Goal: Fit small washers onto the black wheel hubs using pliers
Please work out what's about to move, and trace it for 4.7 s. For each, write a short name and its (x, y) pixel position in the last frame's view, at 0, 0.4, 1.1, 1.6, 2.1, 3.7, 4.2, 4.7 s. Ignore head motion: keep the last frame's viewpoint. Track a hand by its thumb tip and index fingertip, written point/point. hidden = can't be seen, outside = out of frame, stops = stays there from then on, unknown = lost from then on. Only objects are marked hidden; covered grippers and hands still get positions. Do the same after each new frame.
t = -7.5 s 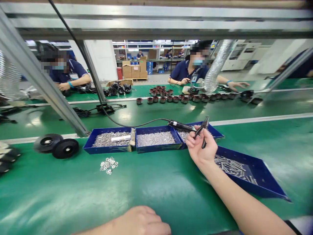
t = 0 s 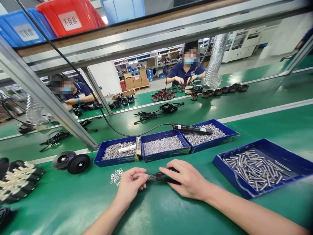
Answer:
black-handled pliers: (164, 177) (164, 177) (165, 178) (170, 167) (165, 173) (176, 158) (174, 163) (171, 170)
black wheel hub: (4, 216) (4, 216) (4, 216) (4, 216) (4, 216) (182, 198) (166, 183) (151, 170)
small metal ring washer: (148, 177) (148, 177) (149, 179) (153, 160) (146, 168) hidden hidden (152, 169)
left hand: (150, 175)/(147, 173) (150, 175)/(146, 173) (150, 176)/(148, 174) (140, 166)/(141, 163) outside (187, 218)/(180, 193) unknown
right hand: (170, 179)/(160, 169) (170, 179)/(160, 170) (172, 180)/(160, 170) (169, 174)/(163, 159) (164, 178)/(158, 164) (171, 164)/(170, 152) unknown

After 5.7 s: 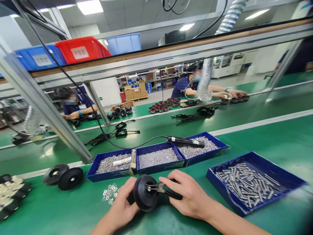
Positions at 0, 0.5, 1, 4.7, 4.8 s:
black-handled pliers: (165, 189) (161, 191) (168, 186) (164, 197) (162, 190)
black wheel hub: (145, 193) (142, 195) (144, 192) (145, 185) (145, 185)
left hand: (148, 200)/(148, 190) (146, 204)/(147, 188) (139, 192)/(145, 184) unknown
right hand: (172, 193)/(159, 180) (167, 199)/(156, 183) (168, 191)/(159, 175) (160, 208)/(155, 186) (167, 203)/(158, 180)

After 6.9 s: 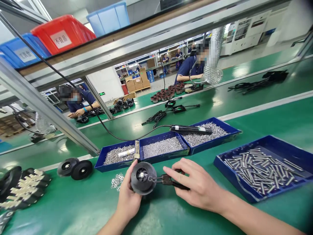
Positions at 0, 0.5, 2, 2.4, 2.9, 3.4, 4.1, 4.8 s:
black-handled pliers: (169, 180) (167, 180) (168, 184) (168, 184) (168, 183) (170, 185) (164, 188) (164, 188)
black wheel hub: (143, 178) (148, 182) (149, 183) (150, 184) (150, 183) (151, 186) (144, 182) (143, 182)
small metal ring washer: (150, 179) (149, 179) (151, 181) (151, 182) (151, 182) (152, 185) (146, 182) (143, 182)
left hand: (145, 181)/(137, 161) (146, 187)/(140, 163) (145, 185)/(145, 169) (145, 186)/(146, 171) (144, 185)/(146, 170) (145, 188)/(148, 172) (141, 185)/(137, 172) (139, 184)/(135, 171)
right hand: (177, 180)/(163, 169) (177, 182)/(162, 171) (180, 186)/(164, 174) (181, 185)/(163, 174) (185, 183)/(164, 174) (185, 184)/(164, 176) (177, 195)/(159, 177) (174, 195)/(160, 176)

